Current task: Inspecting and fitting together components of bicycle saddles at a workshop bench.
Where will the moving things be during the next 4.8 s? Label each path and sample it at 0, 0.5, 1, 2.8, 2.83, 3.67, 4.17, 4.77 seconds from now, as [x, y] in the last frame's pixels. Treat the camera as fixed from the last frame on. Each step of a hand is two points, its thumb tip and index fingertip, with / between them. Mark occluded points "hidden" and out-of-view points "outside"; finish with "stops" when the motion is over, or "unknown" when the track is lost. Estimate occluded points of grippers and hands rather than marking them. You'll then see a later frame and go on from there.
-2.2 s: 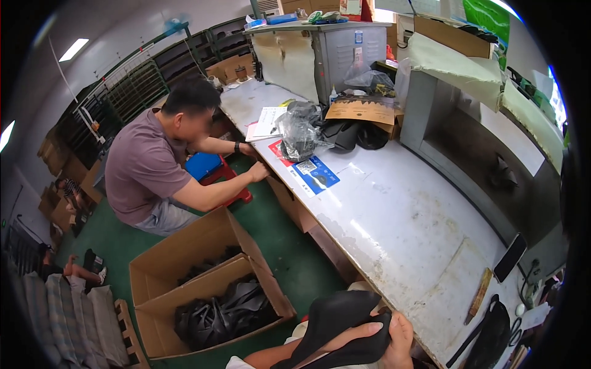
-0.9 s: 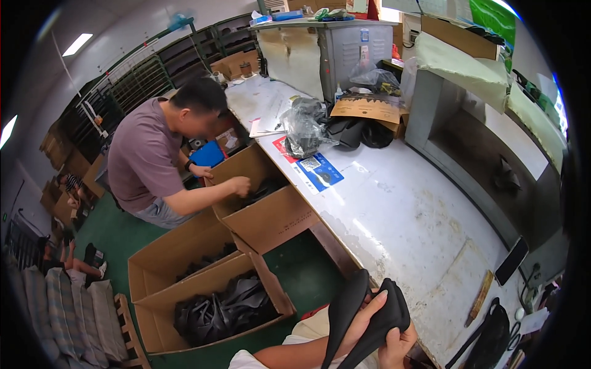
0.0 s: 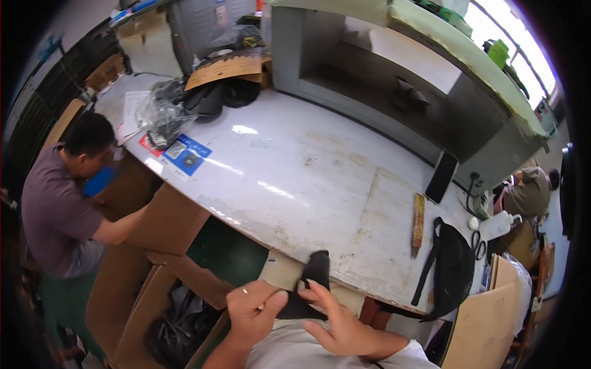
black leather cover piece: [309, 288] [329, 285] [328, 288] [301, 287] [301, 287] [332, 275] [279, 280] hidden
left hand: [285, 293]/[282, 296] [300, 296]/[294, 301] [296, 293]/[297, 301] [281, 282]/[293, 289] [286, 286]/[295, 290] [279, 285]/[290, 289] [253, 328]/[264, 332] [123, 328]/[121, 316]
right hand: [310, 319]/[316, 284] [308, 312]/[319, 274] [314, 310]/[313, 286] [313, 276]/[322, 241] [312, 276]/[322, 241] [393, 242]/[355, 241] [364, 264]/[320, 245] [337, 270]/[305, 254]

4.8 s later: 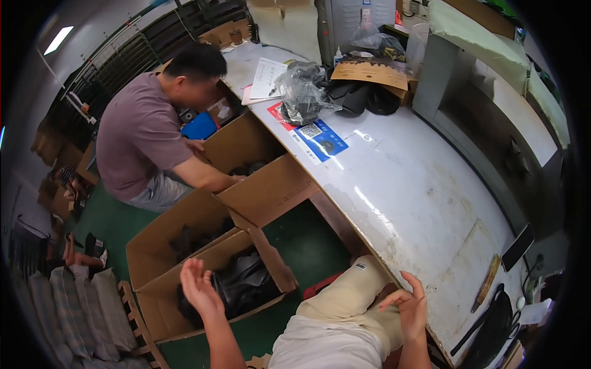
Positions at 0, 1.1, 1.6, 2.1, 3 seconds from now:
left hand: [184, 275]/[187, 262] [370, 283]/[374, 263] [406, 275]/[415, 263] [407, 274]/[414, 264] [357, 302]/[360, 282]
right hand: [427, 296]/[403, 273] [426, 305]/[419, 288] [432, 301]/[426, 299] [431, 306]/[426, 305] [433, 301]/[429, 300]

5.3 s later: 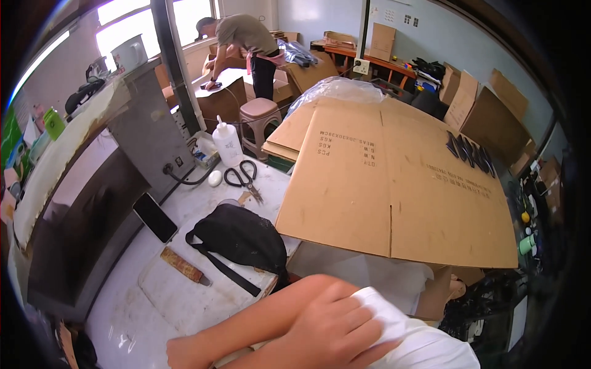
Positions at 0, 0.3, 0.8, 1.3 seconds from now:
curled black leather piece: [93, 212] [93, 212] [93, 212] [94, 232]
left hand: [376, 363]/[353, 355] [219, 361]/[210, 364] [172, 367]/[157, 365] [180, 366]/[171, 362]
right hand: [254, 365]/[250, 360] [166, 301]/[164, 296] [97, 261]/[94, 236] [105, 261]/[105, 258]

